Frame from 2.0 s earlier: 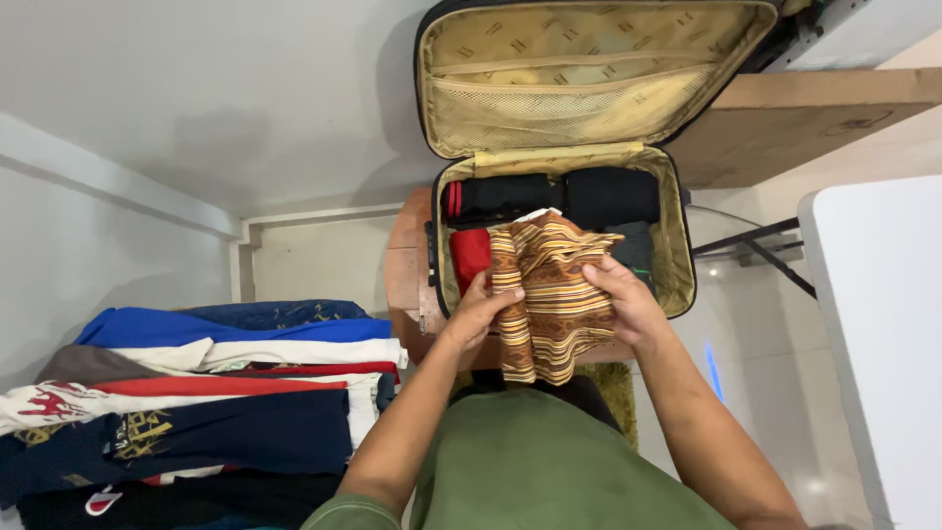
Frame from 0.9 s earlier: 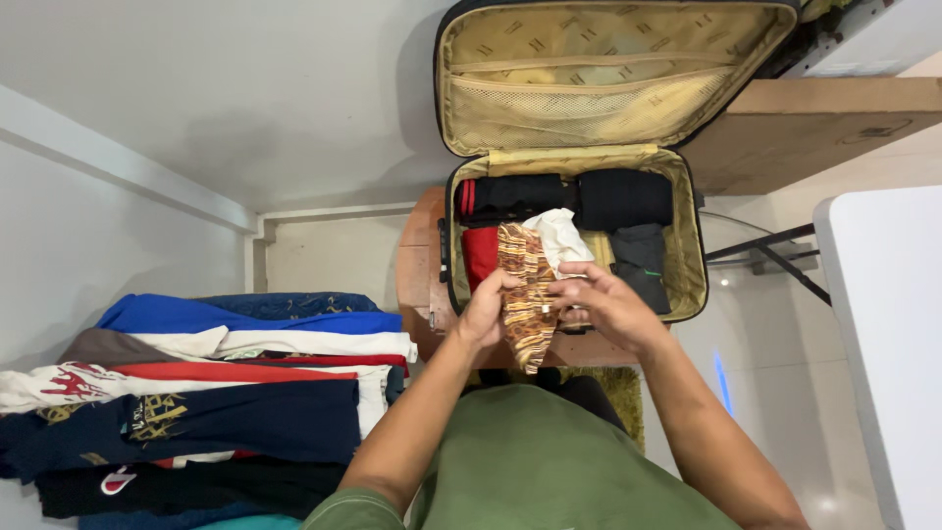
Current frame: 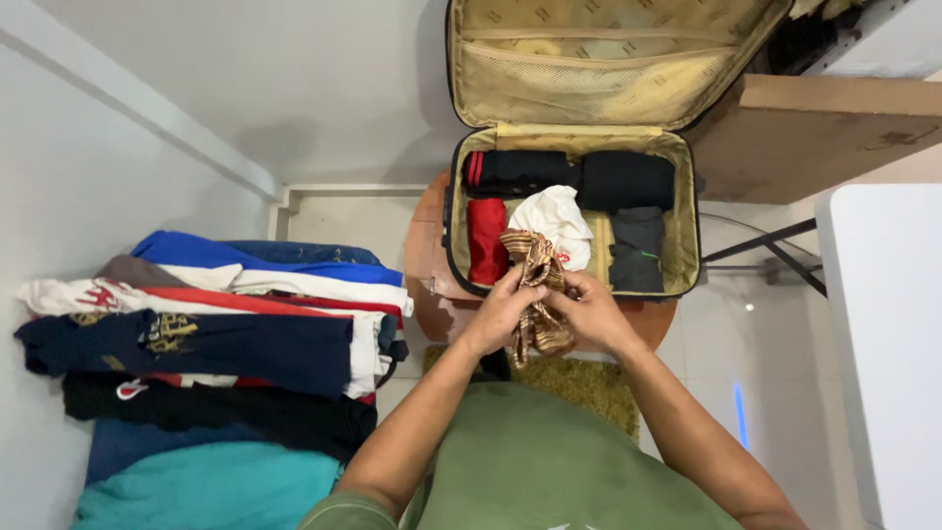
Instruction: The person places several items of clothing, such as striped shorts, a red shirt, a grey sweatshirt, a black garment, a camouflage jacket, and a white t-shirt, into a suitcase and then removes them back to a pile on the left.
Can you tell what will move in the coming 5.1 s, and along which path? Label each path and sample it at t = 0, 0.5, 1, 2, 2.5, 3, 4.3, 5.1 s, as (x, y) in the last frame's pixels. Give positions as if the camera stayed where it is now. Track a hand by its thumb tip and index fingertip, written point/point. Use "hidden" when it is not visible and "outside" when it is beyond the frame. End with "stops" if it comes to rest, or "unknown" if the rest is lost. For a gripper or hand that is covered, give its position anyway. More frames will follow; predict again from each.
brown and yellow striped shorts: (539, 287) (565, 358) (568, 473) outside outside outside outside outside
left hand: (541, 289)/(549, 268) (534, 360)/(546, 363) (493, 450)/(498, 421) (394, 514)/(388, 499) outside/(342, 508) outside outside outside
right hand: (544, 293)/(537, 282) (609, 329)/(598, 326) (654, 439)/(633, 412) (562, 402)/(548, 389) (518, 391)/(483, 371) (418, 356)/(452, 342) (361, 495)/(357, 494) outside

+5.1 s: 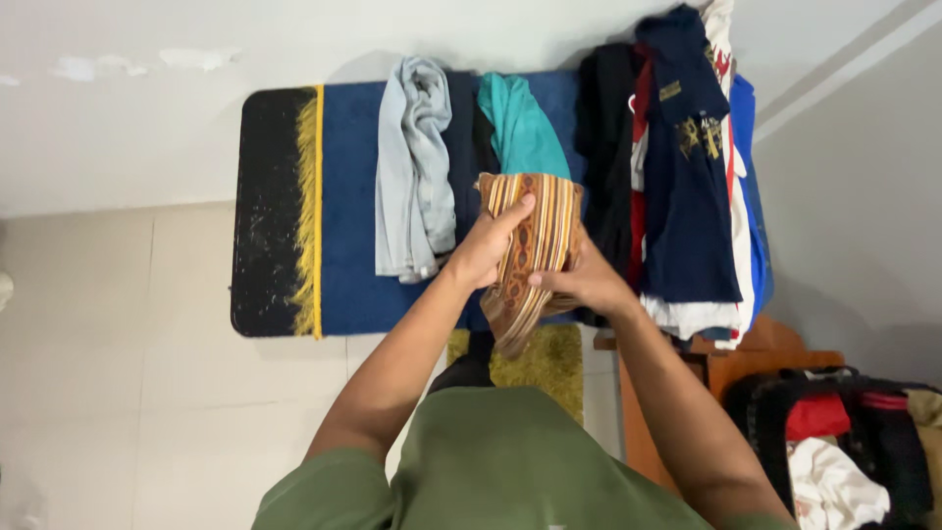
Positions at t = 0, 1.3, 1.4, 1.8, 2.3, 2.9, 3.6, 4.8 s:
brown and yellow striped shorts: (530, 247) (498, 157) (497, 150) (496, 136) stops
red shorts with navy trim: (817, 417) (817, 417) (817, 417) (817, 417) (817, 417) (817, 417) (769, 347) (818, 409)
left hand: (528, 198)/(546, 198) (500, 199)/(494, 170) (511, 210)/(508, 186) (599, 260)/(608, 239) (673, 317)/(684, 308) (742, 378)/(754, 375) (743, 376)/(752, 326) (806, 385)/(812, 396)
right hand: (537, 275)/(549, 210) (558, 291)/(557, 279) (580, 292)/(579, 285) (646, 338)/(646, 329) (712, 426)/(714, 415) (767, 463)/(762, 459) (764, 481)/(768, 482) (846, 433)/(845, 432)

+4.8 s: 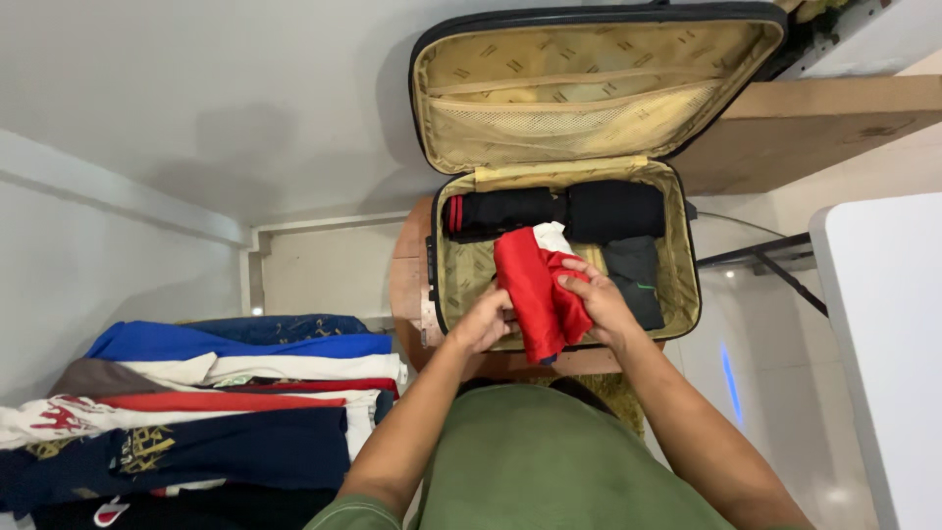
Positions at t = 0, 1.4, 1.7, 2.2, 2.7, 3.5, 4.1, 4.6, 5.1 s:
red shorts with navy trim: (539, 291) (641, 468) (641, 468) (650, 461) (627, 459) outside outside outside outside
left hand: (515, 301)/(526, 281) (598, 418)/(616, 396) (575, 408)/(588, 391) (497, 396)/(515, 396) (514, 436)/(483, 436) outside/(514, 515) outside outside outside
right hand: (561, 279)/(559, 261) (632, 429)/(613, 404) (657, 401)/(633, 391) (708, 417)/(691, 407) (713, 387)/(726, 375) (567, 521)/(560, 512) outside outside outside

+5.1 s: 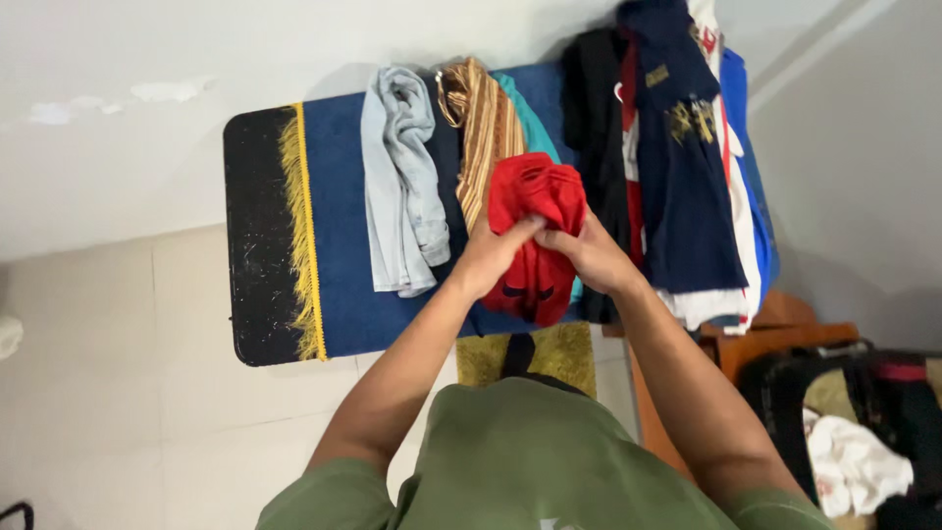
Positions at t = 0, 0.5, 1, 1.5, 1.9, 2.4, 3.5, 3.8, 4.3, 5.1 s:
red shorts with navy trim: (534, 236) (476, 171) (464, 159) (509, 155) stops
grey shirt with green trim: outside outside outside outside outside outside outside outside (878, 508) (928, 484)
left hand: (541, 221)/(542, 200) (464, 95)/(466, 91) (490, 221)/(476, 181) (501, 266)/(494, 231) (533, 307)/(534, 286) (602, 319)/(604, 312) (781, 403)/(785, 400) (762, 391)/(759, 386) (763, 387)/(758, 378) (826, 455)/(795, 442)
right hand: (544, 228)/(539, 196) (490, 259)/(483, 249) (497, 270)/(490, 256) (577, 304)/(574, 297) (644, 329)/(644, 322) (683, 382)/(683, 376) (812, 513)/(811, 504) (805, 516)/(813, 515) (792, 480)/(831, 524) (842, 480)/(825, 469)

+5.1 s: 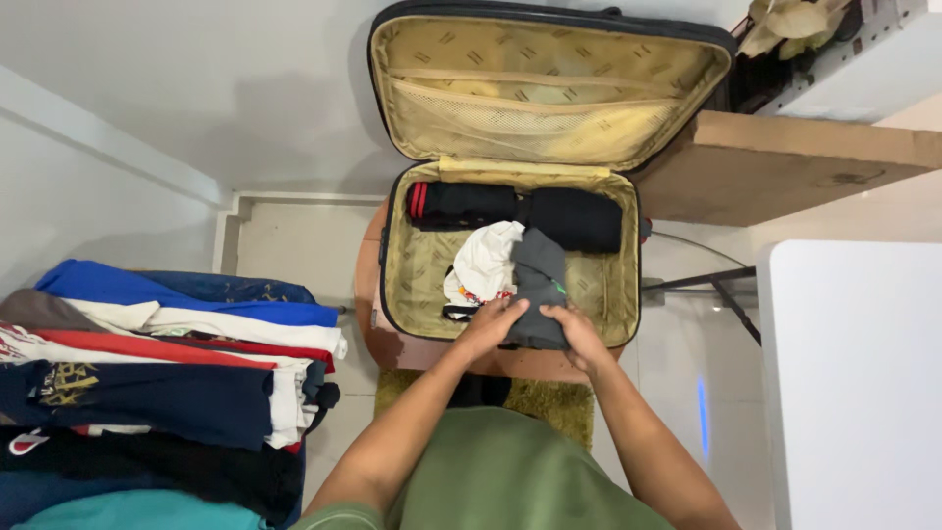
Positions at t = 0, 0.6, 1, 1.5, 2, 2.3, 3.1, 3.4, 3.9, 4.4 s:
grey shirt with green trim: (539, 287) (572, 342) (568, 390) (487, 505) outside outside outside outside outside outside
left hand: (526, 306)/(518, 311) (542, 361)/(522, 345) (534, 401)/(522, 383) (472, 436)/(446, 420) (473, 517)/(478, 491) (468, 490)/(469, 469) (440, 493)/(445, 469) (461, 495)/(455, 458) (462, 478)/(453, 464) (462, 483)/(469, 461)
right hand: (546, 308)/(542, 304) (581, 341)/(601, 312) (572, 353)/(583, 332) (545, 429)/(542, 411) (503, 461)/(503, 463) (485, 463)/(490, 460) (532, 433)/(523, 434) (507, 438)/(500, 438) (475, 459)/(475, 452) (507, 429)/(502, 435)

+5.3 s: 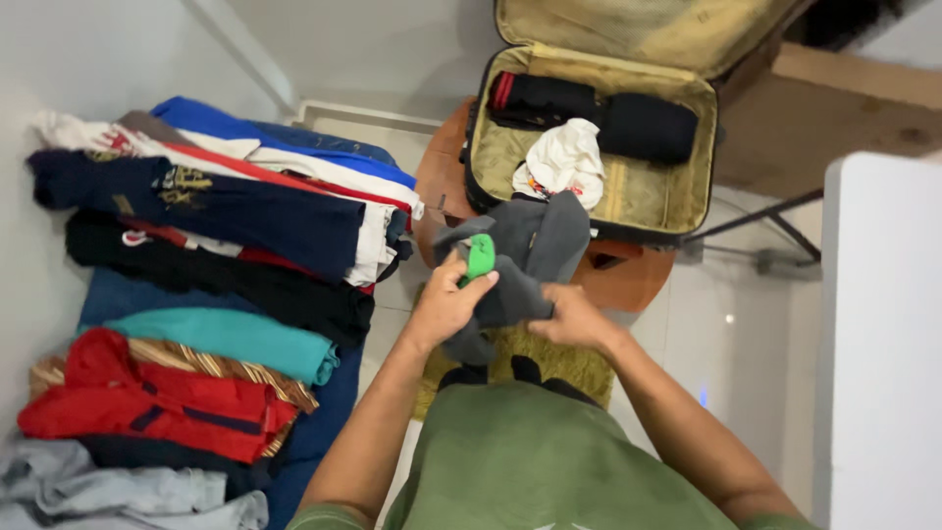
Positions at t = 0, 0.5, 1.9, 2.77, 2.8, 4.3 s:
grey shirt with green trim: (515, 268) (506, 304) (484, 348) (362, 388) (354, 388) outside
left hand: (493, 276)/(494, 270) (531, 338)/(547, 326) (473, 359)/(454, 364) (305, 448)/(296, 464) (296, 447)/(289, 471) outside
right hand: (528, 319)/(531, 291) (555, 246)/(517, 263) (512, 274)/(506, 269) (399, 309)/(396, 307) (390, 310)/(390, 310) outside/(216, 528)

